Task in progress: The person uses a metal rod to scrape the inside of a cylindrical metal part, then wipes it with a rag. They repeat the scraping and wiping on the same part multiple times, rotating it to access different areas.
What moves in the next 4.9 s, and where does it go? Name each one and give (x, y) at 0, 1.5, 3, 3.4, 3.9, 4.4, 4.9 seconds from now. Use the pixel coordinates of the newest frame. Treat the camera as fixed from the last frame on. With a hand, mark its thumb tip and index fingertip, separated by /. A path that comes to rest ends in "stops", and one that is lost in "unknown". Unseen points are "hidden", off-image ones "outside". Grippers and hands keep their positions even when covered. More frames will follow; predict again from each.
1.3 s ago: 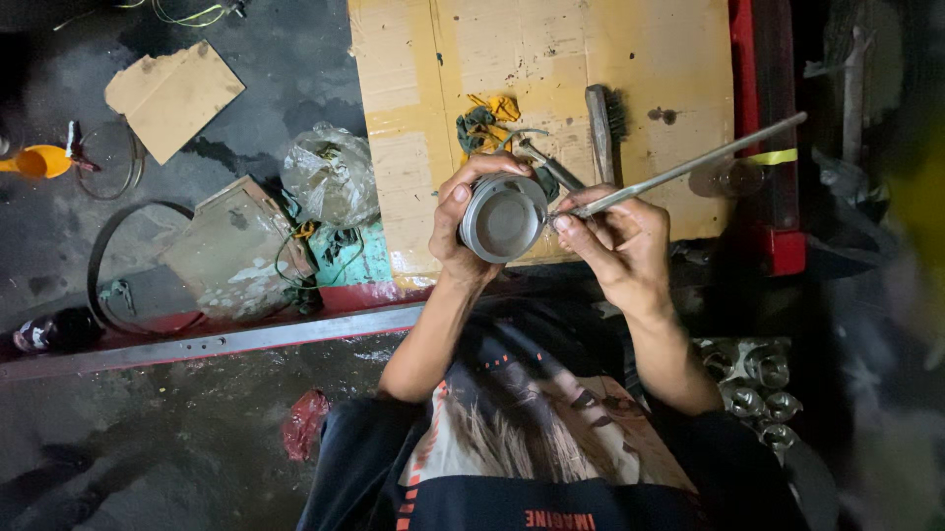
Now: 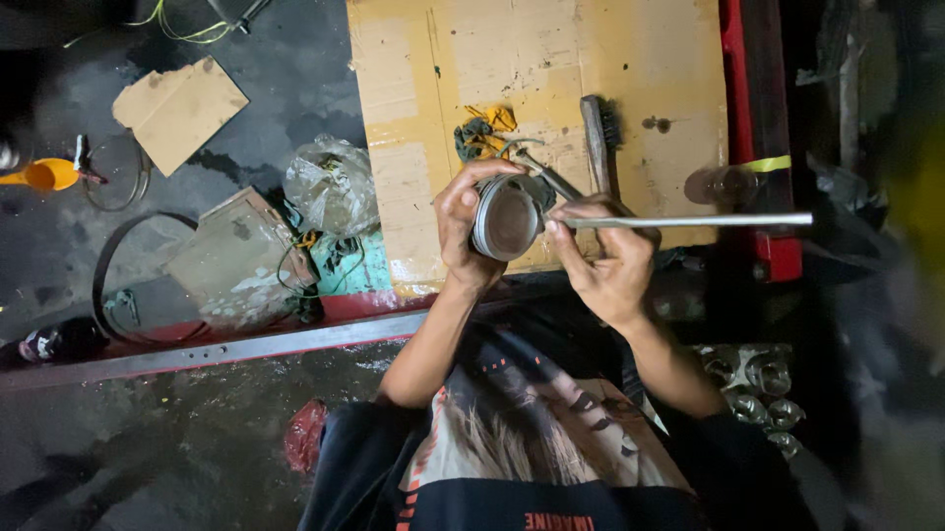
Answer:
silver metal piston: (503, 218) (495, 217) (509, 215) (506, 223) (516, 213) (538, 234) (563, 242)
long thin metal rod: (679, 221) (659, 219) (659, 223) (663, 180) (620, 263) (657, 257) (689, 262)
left hand: (460, 200)/(512, 172) (453, 190)/(504, 170) (483, 194)/(514, 174) (501, 214)/(514, 182) (482, 186)/(527, 177) (534, 223)/(549, 202) (563, 238)/(576, 205)
right hand: (557, 225)/(561, 213) (548, 221)/(554, 211) (545, 209)/(553, 201) (555, 219)/(556, 199) (549, 217)/(557, 205) (569, 237)/(579, 224) (582, 246)/(591, 237)

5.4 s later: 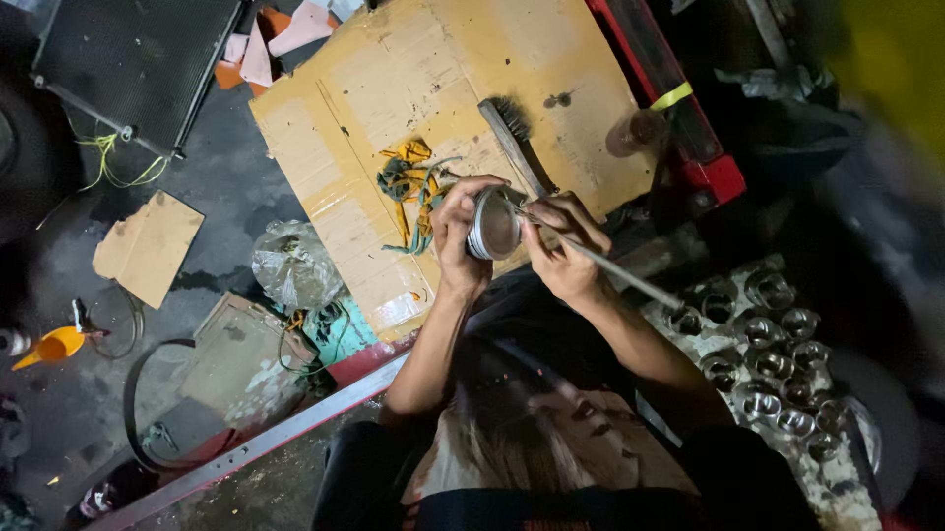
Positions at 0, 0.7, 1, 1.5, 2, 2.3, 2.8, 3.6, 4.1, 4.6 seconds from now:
silver metal piston: (493, 224) (492, 229) (489, 234) (484, 217) (469, 222) (469, 224) (476, 235) (488, 238) stops
long thin metal rod: (600, 258) (595, 260) (618, 197) (596, 223) (627, 179) (619, 172) (616, 189) (608, 195) (597, 213) (587, 205)
left hand: (460, 202)/(497, 185) (451, 210)/(494, 191) (483, 232)/(488, 198) (459, 200)/(482, 182) (427, 194)/(477, 185) (424, 197)/(475, 187) (436, 230)/(477, 196) (452, 221)/(485, 198) (448, 227)/(484, 198) (452, 233)/(489, 201)

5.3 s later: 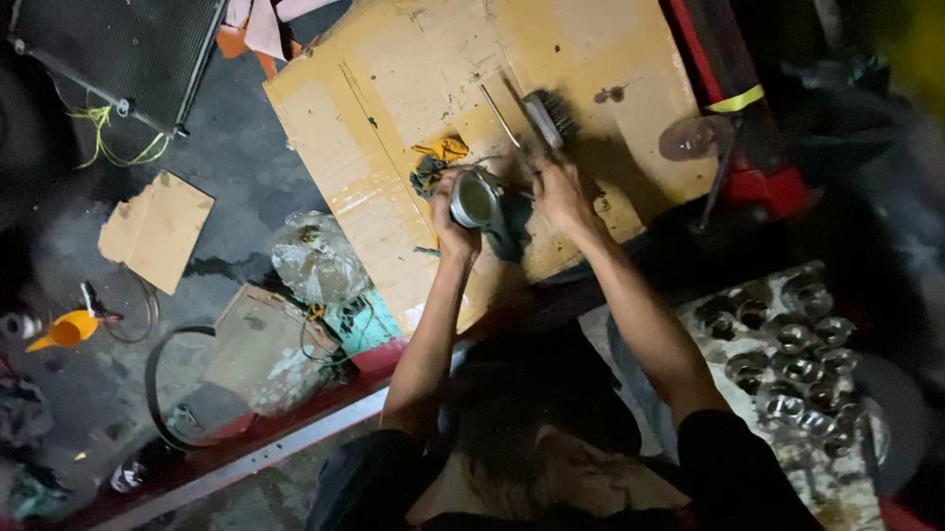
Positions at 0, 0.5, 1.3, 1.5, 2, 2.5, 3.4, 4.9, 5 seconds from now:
silver metal piston: (472, 199) (463, 203) (496, 249) (508, 264) (514, 283) (505, 298) (507, 319) (513, 324) (519, 325)
grey-green rag: (509, 227) (515, 220) (528, 261) (535, 246) (532, 256) (539, 280) (531, 287) (524, 256) (517, 243)
left hand: (434, 166)/(467, 147) (431, 158)/(470, 154) (465, 221)/(511, 209) (490, 222)/(525, 219) (502, 239)/(530, 238) (494, 277)/(522, 263) (507, 295)/(541, 260) (507, 252)/(499, 223) (501, 231)/(497, 222)
right hand: (528, 172)/(528, 153) (501, 204)/(513, 176) (522, 258)/(537, 252) (534, 256)/(546, 256) (531, 279)/(543, 277) (533, 273)/(554, 282) (536, 294)/(536, 279) (522, 365)/(547, 262) (538, 368)/(557, 259)

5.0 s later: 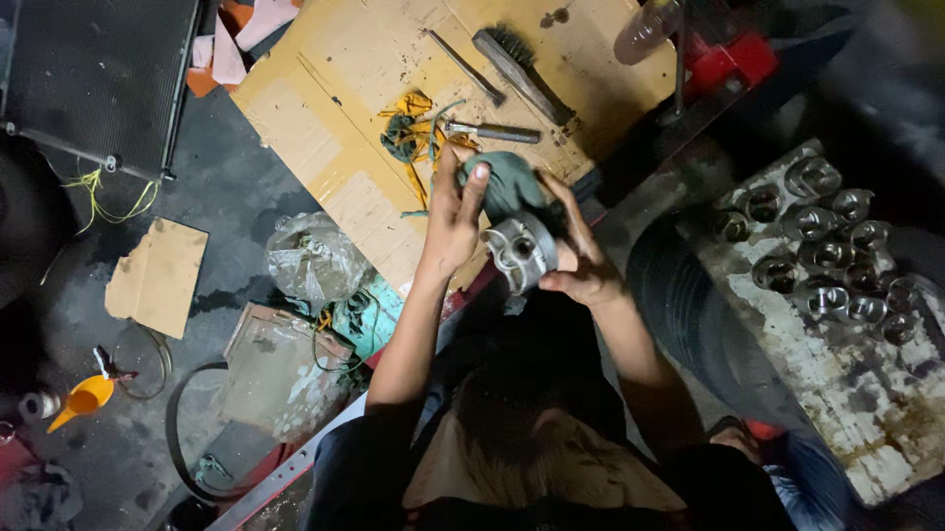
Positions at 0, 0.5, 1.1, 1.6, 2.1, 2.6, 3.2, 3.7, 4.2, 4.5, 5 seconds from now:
silver metal piston: (521, 251) (535, 224) (534, 217) (541, 202) (548, 209) (561, 192) (545, 201) (543, 199) (532, 188) (550, 163) (532, 174)
grey-green rag: (503, 184) (498, 176) (531, 176) (527, 188) (537, 176) (540, 189) (520, 182) (515, 167) (504, 180) (503, 186) (519, 215)
left hand: (483, 168)/(478, 165) (477, 142)/(484, 160) (517, 209)/(525, 184) (516, 240)/(530, 200) (525, 225)/(542, 177) (537, 244)/(553, 208) (526, 221)/(527, 198) (518, 190)/(528, 186) (492, 186)/(513, 189) (511, 207)/(515, 205) (516, 235)/(516, 216)
right hand: (550, 285)/(545, 177) (587, 230)/(518, 197) (539, 247)/(553, 174) (536, 239)/(565, 172) (538, 245)/(570, 174) (558, 231)/(581, 162) (541, 239)/(564, 169) (567, 220)/(567, 163) (518, 221)/(564, 156) (531, 193)/(583, 143) (535, 203)/(561, 162)

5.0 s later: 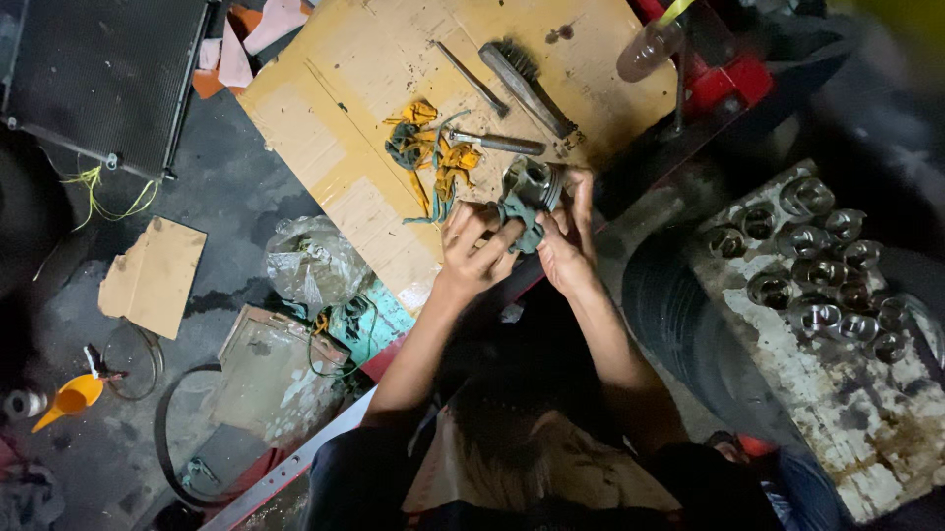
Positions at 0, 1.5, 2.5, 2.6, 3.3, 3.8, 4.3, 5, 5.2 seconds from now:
silver metal piston: (533, 184) (533, 193) (546, 181) (544, 184) (553, 210) (509, 231) (523, 252) (532, 185) (537, 198)
grey-green rag: (520, 224) (526, 216) (506, 190) (503, 187) (504, 194) (483, 186) (475, 194) (510, 212) (512, 201)
left hand: (516, 244)/(517, 225) (518, 249)/(532, 224) (515, 220)/(514, 189) (511, 221)/(517, 197) (493, 228)/(514, 221) (463, 207)/(481, 205) (454, 202)/(467, 199) (497, 248)/(510, 207) (497, 241)/(513, 202)
right hand: (536, 213)/(562, 174) (563, 208)/(585, 171) (582, 195)/(551, 169) (577, 208)/(563, 176) (600, 201)/(551, 186) (535, 258)/(528, 192) (561, 261)/(526, 211) (547, 201)/(558, 170) (539, 216)/(552, 181)

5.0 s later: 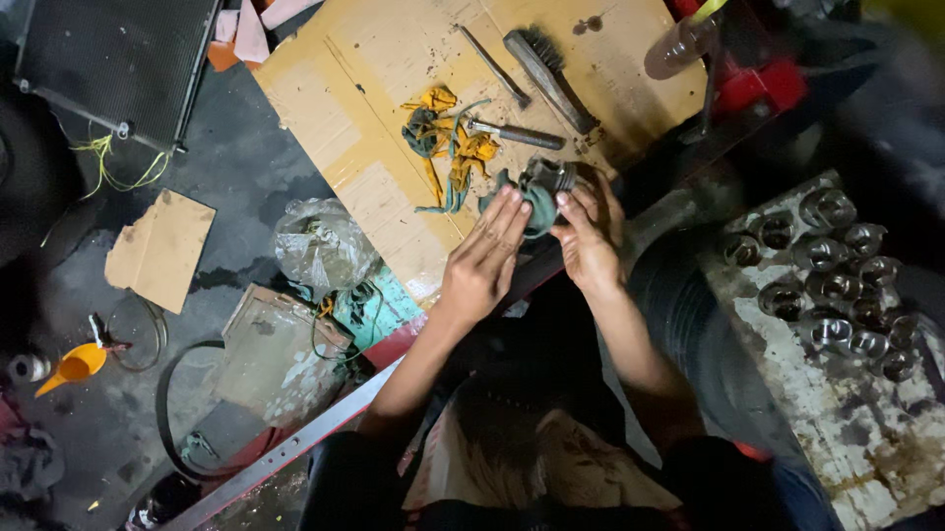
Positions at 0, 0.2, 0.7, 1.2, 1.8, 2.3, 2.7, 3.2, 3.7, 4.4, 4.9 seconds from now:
silver metal piston: (548, 180) (552, 194) (538, 216) (510, 259) (511, 249) (560, 198) (545, 194) (537, 195) (553, 181) (541, 196) (531, 195)
grey-green rag: (526, 207) (528, 196) (542, 195) (526, 204) (492, 231) (494, 198) (491, 224) (492, 233) (476, 216) (476, 230) (480, 240)
left hand: (509, 243)/(526, 202) (509, 236)/(529, 197) (518, 224)/(535, 184) (507, 213)/(506, 219) (487, 216)/(497, 219) (485, 206)/(489, 166) (505, 207)/(506, 185) (500, 225)/(506, 211) (480, 211)/(484, 185) (495, 219)/(493, 205) (495, 231)/(492, 217)
right hand: (562, 198)/(575, 167) (553, 213)/(568, 177) (523, 246)/(551, 189) (508, 282)/(516, 233) (521, 285)/(521, 267) (583, 220)/(591, 173) (586, 201)/(551, 182) (532, 224)/(569, 172) (596, 187)/(564, 165) (586, 200)/(539, 172) (552, 226)/(558, 162)

